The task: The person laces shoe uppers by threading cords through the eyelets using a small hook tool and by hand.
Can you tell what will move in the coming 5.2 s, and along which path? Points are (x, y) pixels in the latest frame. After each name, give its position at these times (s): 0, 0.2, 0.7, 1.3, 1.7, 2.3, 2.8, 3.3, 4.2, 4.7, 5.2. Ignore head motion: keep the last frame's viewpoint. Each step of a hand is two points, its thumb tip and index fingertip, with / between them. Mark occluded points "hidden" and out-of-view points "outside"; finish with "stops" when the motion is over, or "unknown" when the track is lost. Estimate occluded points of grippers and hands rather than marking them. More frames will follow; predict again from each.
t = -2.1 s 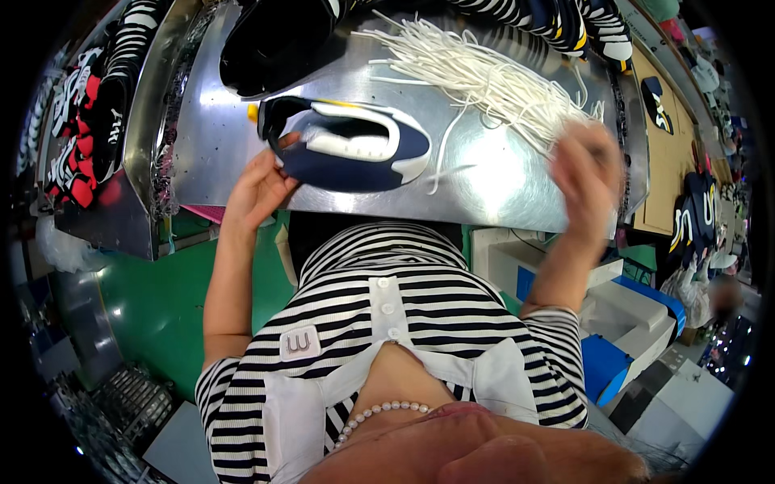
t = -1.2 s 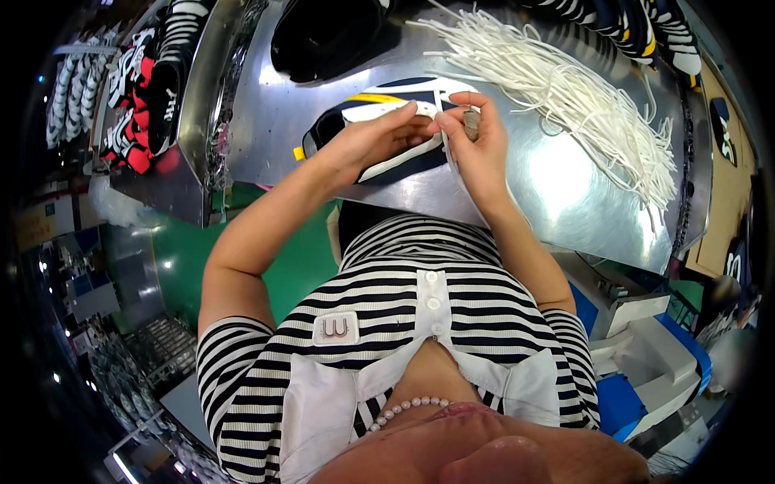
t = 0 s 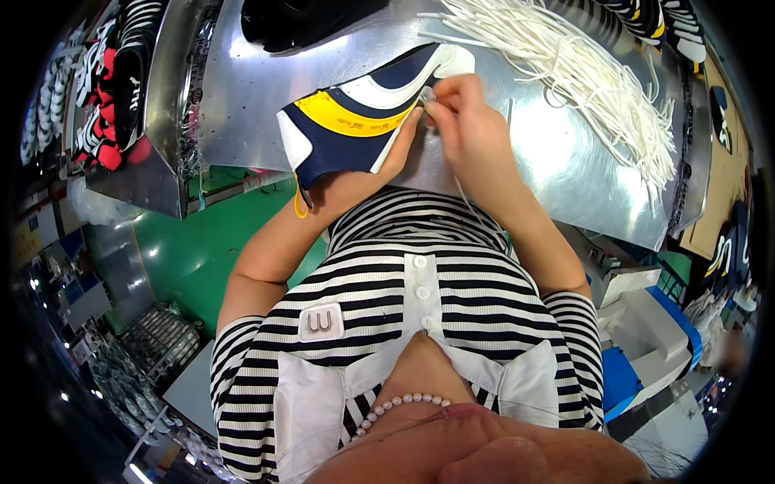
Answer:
navy, white and yellow shoe upper: (367, 119) (366, 114) (375, 74) (268, 48) (389, 100) (382, 97) (392, 99) (374, 94) (383, 104) (444, 100) (439, 95)
white shoelace: (465, 196) (446, 188) (458, 213) (400, 100) (445, 185) (443, 157) (439, 152) (455, 146) (446, 162) (308, 77) (467, 108)
small hook tool: (430, 99) (434, 101) (506, 55) (487, 206) (498, 118) (470, 119) (449, 120) (556, 104) (499, 90) (554, 98) (558, 111)
left hand: (416, 121)/(415, 91) (419, 127)/(419, 105) (417, 113)/(407, 86) (287, 15)/outside (407, 120)/(401, 101) (420, 99)/(410, 92) (418, 111)/(414, 101) (396, 131)/(413, 114) (422, 99)/(421, 96) (150, 109)/(150, 111) (424, 47)/(423, 38)
right hand: (428, 108)/(441, 90) (438, 94)/(445, 82) (474, 57)/(481, 47) (468, 209)/(474, 201) (466, 126)/(467, 116) (445, 81)/(458, 68) (450, 123)/(458, 121) (524, 101)/(535, 91) (469, 87)/(481, 83) (519, 94)/(528, 81) (531, 92)/(535, 79)

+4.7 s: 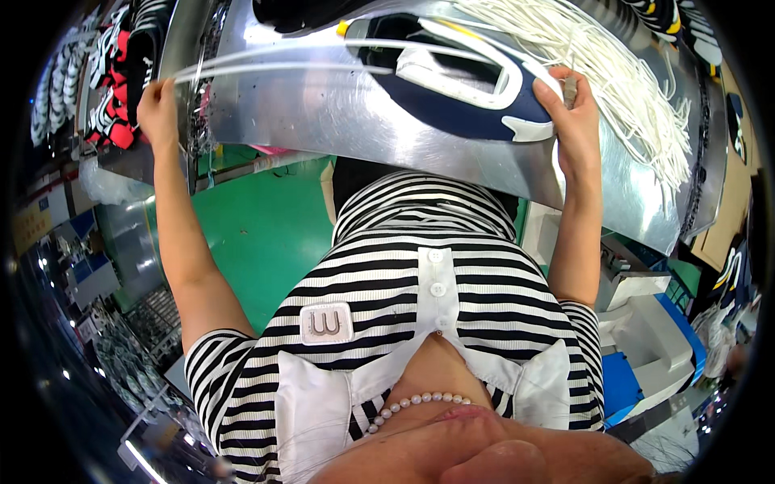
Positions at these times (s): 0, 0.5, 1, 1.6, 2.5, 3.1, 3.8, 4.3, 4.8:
navy, white and yellow shoe upper: (454, 79) (447, 73) (428, 83) (432, 80) (433, 82) (424, 86) (421, 89) (419, 85) (410, 76)
white shoelace: (327, 58) (472, 85) (471, 100) (468, 109) (470, 115) (461, 102) (459, 89) (454, 91) (440, 83)
small hook tool: (569, 90) (572, 101) (511, 77) (493, 87) hidden hidden hidden (466, 127) (437, 114)
left hand: (168, 80)/(168, 83) (434, 25)/(433, 17) (445, 50)/(442, 82) (462, 73)/(449, 79) (460, 94)/(458, 94) (451, 88)/(445, 72) (410, 115)/(408, 103) (422, 105)/(411, 86) (424, 120)/(421, 99)
right hand: (533, 82)/(544, 71) (544, 80)/(550, 68) (481, 78)/(490, 63) (464, 92)/(489, 66) (479, 92)/(483, 86) (470, 63)/(471, 53) (475, 41)/(481, 33) (460, 128)/(464, 108) (435, 109)/(446, 100)

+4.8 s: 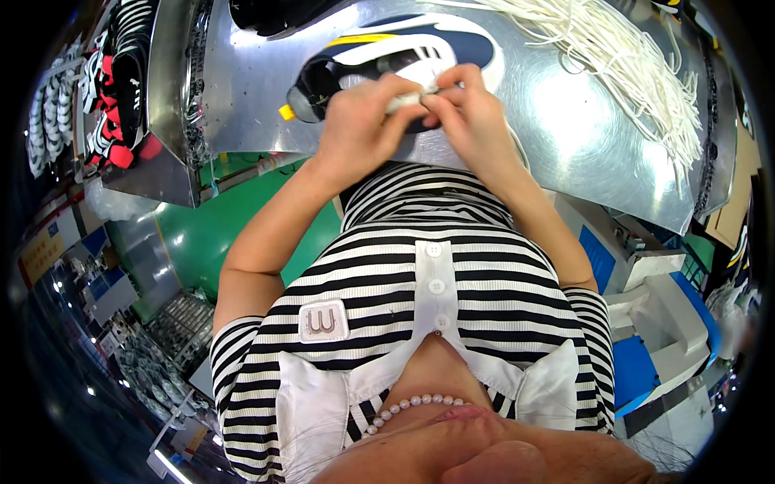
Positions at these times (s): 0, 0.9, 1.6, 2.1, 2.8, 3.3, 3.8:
navy, white and yellow shoe upper: (397, 67) (411, 91) (386, 92) (389, 96) (403, 76) (392, 68) (392, 29)
white shoelace: (430, 70) (443, 84) (427, 87) (425, 98) (441, 75) (426, 60) (435, 37)
small hook tool: (431, 103) outside hidden hidden (490, 76) (482, 92) (486, 79)
left hand: (418, 111)/(411, 89) (418, 131)/(408, 105) (410, 79)/(392, 65) (407, 90)/(393, 70) (394, 65)/(381, 42) (417, 101)/(405, 74) (416, 74)/(408, 48)
right hand: (428, 98)/(439, 87) outside (430, 59)/(427, 46) (436, 83)/(440, 60) (466, 80)/(485, 70) (467, 99)/(472, 89) (449, 79)/(450, 77)

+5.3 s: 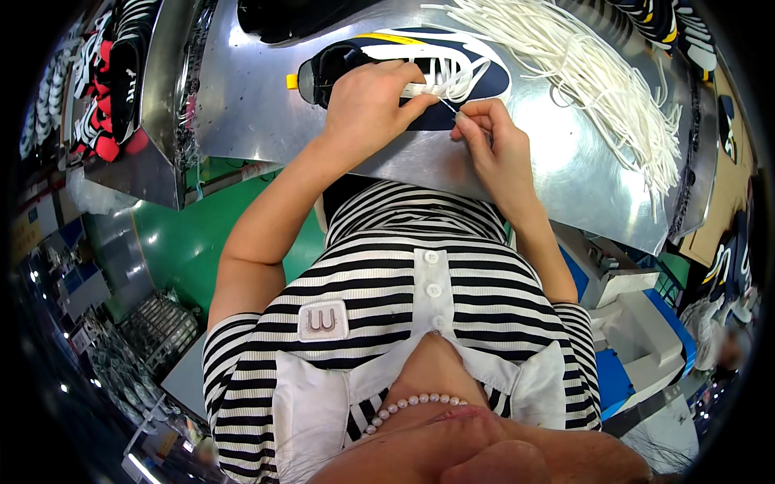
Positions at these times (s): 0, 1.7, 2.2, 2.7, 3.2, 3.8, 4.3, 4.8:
navy, white and yellow shoe upper: (406, 79) (409, 113) (399, 108) (397, 106) (397, 103) (391, 101) (397, 90) (402, 95)
white shoelace: (448, 79) (443, 118) (437, 114) (433, 113) (431, 107) (424, 102) stops
small hook tool: (460, 117) (489, 84) (458, 77) (469, 103) hidden hidden (476, 77) (453, 92)
left hand: (433, 100)/(417, 84) (429, 132)/(418, 73) (430, 101)/(403, 65) (426, 101)/(404, 66) (416, 99)/(395, 65) (396, 91)/(388, 57) (407, 98)/(401, 56) (415, 95)/(410, 60)
right hand: (460, 119)/(463, 116) (459, 88)/(464, 75) (429, 84)/(431, 75) (452, 104)/(455, 98) (450, 102)/(452, 84) (473, 98)/(479, 83) (459, 74)/(461, 62) (440, 100)/(437, 82)

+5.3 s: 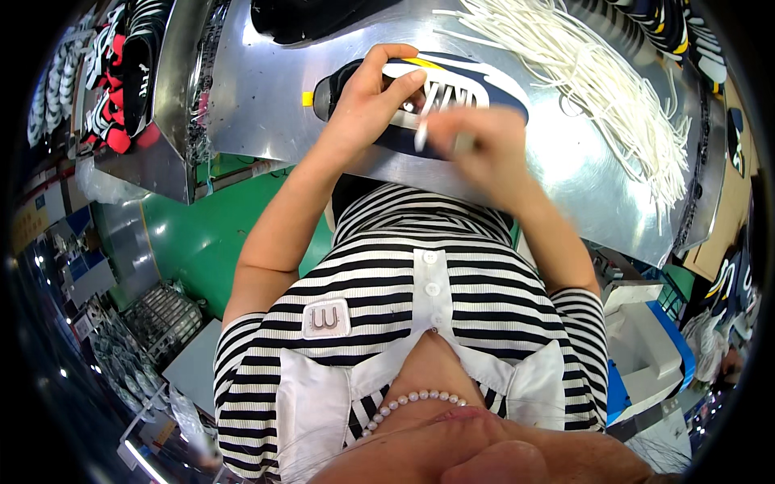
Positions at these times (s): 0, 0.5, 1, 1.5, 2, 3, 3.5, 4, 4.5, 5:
navy, white and yellow shoe upper: (419, 103) (412, 89) (411, 94) (409, 89) (402, 81) (407, 119) (403, 118) (378, 114) (176, 50) (200, 33)
navy, white and yellow shoe upper: (309, 18) (309, 18) (309, 18) (309, 18) (309, 18) (309, 18) (309, 18) (309, 18) (309, 18) outside
white shoelace: (434, 99) (442, 92) (440, 85) (442, 82) (433, 81) (437, 114) (435, 112) (424, 115) (184, 35) (203, 32)
white shoelace: hidden hidden hidden hidden hidden hidden hidden hidden (472, 45) (408, 122)
small hook tool: (463, 142) (494, 144) (468, 98) (453, 125) (460, 112) (475, 86) (472, 94) (459, 73) (398, 111) (310, 180)
left hand: (420, 77)/(414, 55) (413, 116)/(406, 85) (425, 120)/(417, 95) (422, 112)/(410, 92) (424, 128)/(427, 105) (421, 95)/(403, 97) (424, 90)/(408, 95) (351, 154)/(345, 128) outside (270, 13)/(260, 11)
right hand: (425, 146)/(412, 136) (456, 140)/(457, 133) (432, 92)/(436, 97) (451, 129)/(459, 126) (437, 113)/(446, 113) (448, 96)/(455, 84) (457, 100)/(459, 91) (435, 77)/(440, 70) (477, 52)/(481, 42) (293, 202)/(285, 190)

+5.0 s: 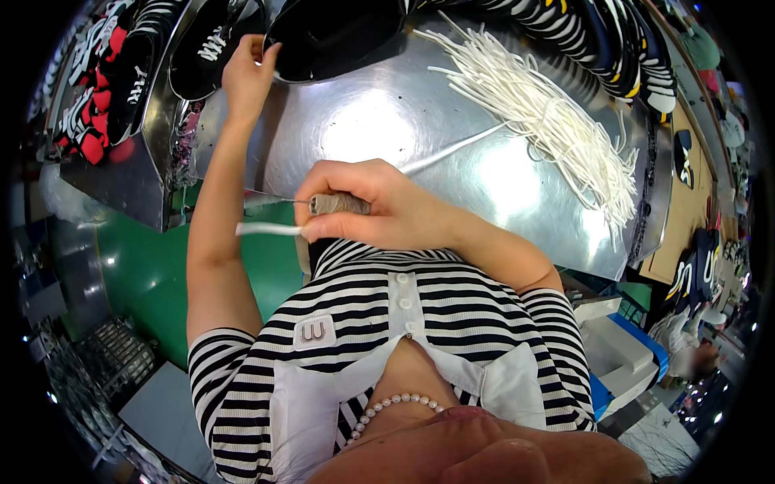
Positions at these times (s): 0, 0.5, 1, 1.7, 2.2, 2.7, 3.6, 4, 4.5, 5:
navy, white and yellow shoe upper: (335, 36) (298, 121) (284, 124) (284, 138) (335, 115) (347, 127) (347, 134) (341, 148) (339, 118) (367, 111)
white shoelace: (430, 160) (429, 186) (455, 154) (405, 185) (399, 174) (405, 206) (400, 211) (401, 210) (412, 199) (432, 195)
small hook tool: (337, 204) (476, 188) (436, 145) (350, 105) (419, 106) (411, 139) (405, 141) (409, 139) (472, 115) hidden
left hand: (277, 43)/(266, 39) (391, 161)/(403, 149) (272, 127)/(260, 120) (270, 109)/(284, 128) (344, 100)/(367, 108) (374, 126)/(382, 123) (380, 144)/(384, 135) (379, 161)/(383, 142) (352, 120)/(367, 124) (377, 160)/(376, 132)
right hand: (318, 225)/(310, 213) (457, 193)/(456, 188) (413, 149)/(409, 146) (336, 107)/(335, 111) (393, 106)/(389, 106) (391, 143)/(389, 145) (408, 146)/(404, 142) (407, 143)/(410, 137) (446, 128)/(453, 101) (446, 91)/(459, 79)

